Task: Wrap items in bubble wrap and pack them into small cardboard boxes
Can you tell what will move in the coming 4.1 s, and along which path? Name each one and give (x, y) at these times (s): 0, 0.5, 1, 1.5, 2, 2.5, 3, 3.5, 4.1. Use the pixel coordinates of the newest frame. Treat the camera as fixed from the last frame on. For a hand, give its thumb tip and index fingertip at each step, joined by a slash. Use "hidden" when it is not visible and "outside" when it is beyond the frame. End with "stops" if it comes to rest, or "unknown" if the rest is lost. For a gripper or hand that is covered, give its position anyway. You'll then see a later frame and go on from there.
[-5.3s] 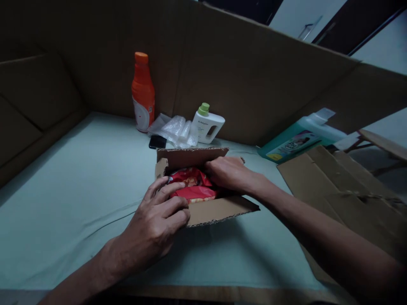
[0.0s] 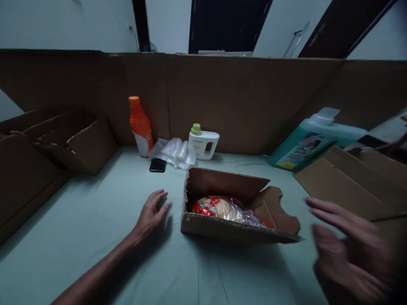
small cardboard box with rice cracker pack: (232, 212) (231, 215) (232, 209) (228, 207) (207, 174) (208, 175) (208, 175) (204, 190) (202, 178)
square bubble wrap sheet: (172, 150) (174, 148) (160, 236) (169, 258) (169, 258) (169, 245) (201, 256) (201, 256) (198, 250)
left hand: (167, 204)/(169, 193) (172, 148)/(172, 147) (140, 277)/(151, 277) (173, 234)/(173, 208) (172, 196)/(169, 181) (142, 238)/(142, 222) (167, 214)/(164, 193) unknown

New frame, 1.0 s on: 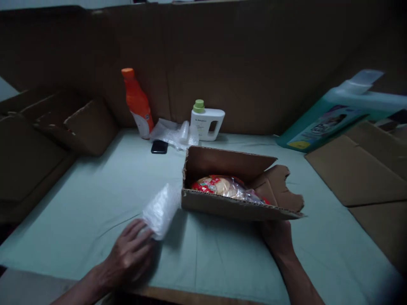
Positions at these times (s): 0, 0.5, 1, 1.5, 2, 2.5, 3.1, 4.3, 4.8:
small cardboard box with rice cracker pack: (234, 188) (230, 185) (210, 153) (211, 154) (211, 154) (207, 169) (203, 158) stops
square bubble wrap sheet: (161, 210) (165, 228) (165, 228) (169, 218) (201, 228) (201, 228) (199, 223) (195, 229) (196, 230)
left hand: (145, 242)/(155, 243) (174, 209)/(174, 186) (173, 175)/(171, 161) (146, 212)/(146, 199) (169, 191)/(166, 172) unknown
right hand: (257, 211)/(255, 211) (245, 220)/(248, 215) (231, 183)/(230, 179) (194, 207)/(194, 195) (241, 189)/(246, 176) (223, 197)/(225, 188) (202, 238)/(191, 226) (236, 203)/(233, 196) (226, 245)/(216, 231)

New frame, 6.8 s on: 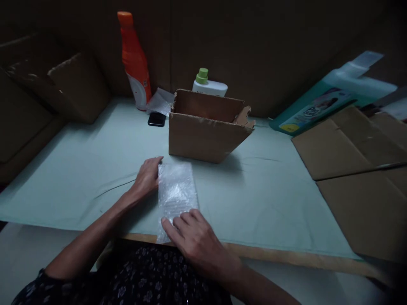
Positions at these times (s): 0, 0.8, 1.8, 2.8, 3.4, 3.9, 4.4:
square bubble wrap sheet: (177, 197) (167, 196) (162, 199) (166, 209) (230, 103) (184, 101) (188, 97)
right hand: (178, 234)/(166, 224) (181, 214)/(176, 207) (177, 209)/(173, 200) (177, 220)/(174, 191) (249, 144)/(248, 125) (191, 118)/(190, 122) unknown

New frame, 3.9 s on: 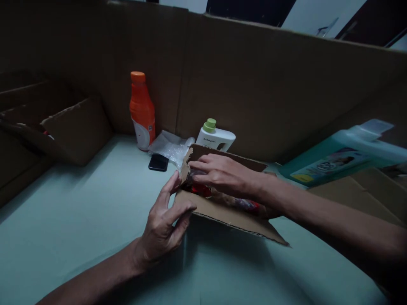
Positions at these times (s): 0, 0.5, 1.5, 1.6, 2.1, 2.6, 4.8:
small cardboard box with rice cracker pack: (226, 193) (224, 191) (218, 186) (234, 183) (157, 220) (58, 202) outside
square bubble wrap sheet: (194, 175) (200, 176) (217, 177) (217, 177) (217, 177) (217, 177) hidden
left hand: (186, 210)/(197, 207) (188, 205)/(197, 203) (194, 196)/(183, 165) (208, 200)/(193, 163) (111, 226)/(112, 191) (33, 264)/(32, 229) unknown

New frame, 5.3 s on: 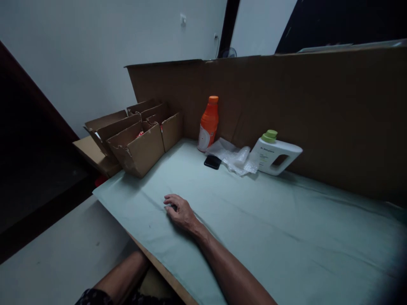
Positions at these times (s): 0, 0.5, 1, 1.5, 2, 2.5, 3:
long bubble wrap sheet: (242, 158) (242, 158) (242, 158) (242, 158) (242, 158) (244, 157) (246, 215)
right hand: (168, 207)/(163, 204) (169, 207)/(164, 204) (169, 207)/(164, 205) (167, 210)/(163, 207) (244, 240)/(234, 234) (246, 158)/(246, 160) (261, 229)/(269, 211)

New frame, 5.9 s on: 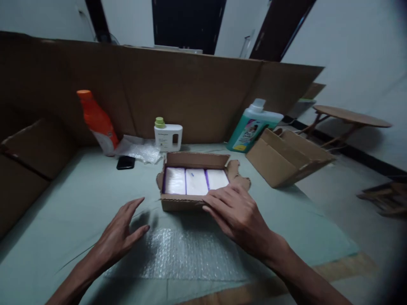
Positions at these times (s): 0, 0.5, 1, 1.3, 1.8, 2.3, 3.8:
small cardboard box with white and purple packs: (197, 184) (176, 179) (178, 175) stops
long bubble wrap sheet: (184, 254) (184, 254) (178, 247) (179, 247) (169, 250) (146, 249) (180, 162)
left hand: (144, 223)/(142, 200) (148, 202)/(148, 188) (161, 259)/(166, 228) (124, 261)/(127, 232) (133, 273)/(137, 247) (118, 250)/(120, 226) (150, 160)/(155, 160)
right hand: (217, 203)/(208, 202) (202, 198)/(201, 190) (184, 247)/(173, 236) (219, 241)/(217, 225) (200, 241)/(204, 232) (159, 245)/(156, 236) (196, 157)/(194, 157)

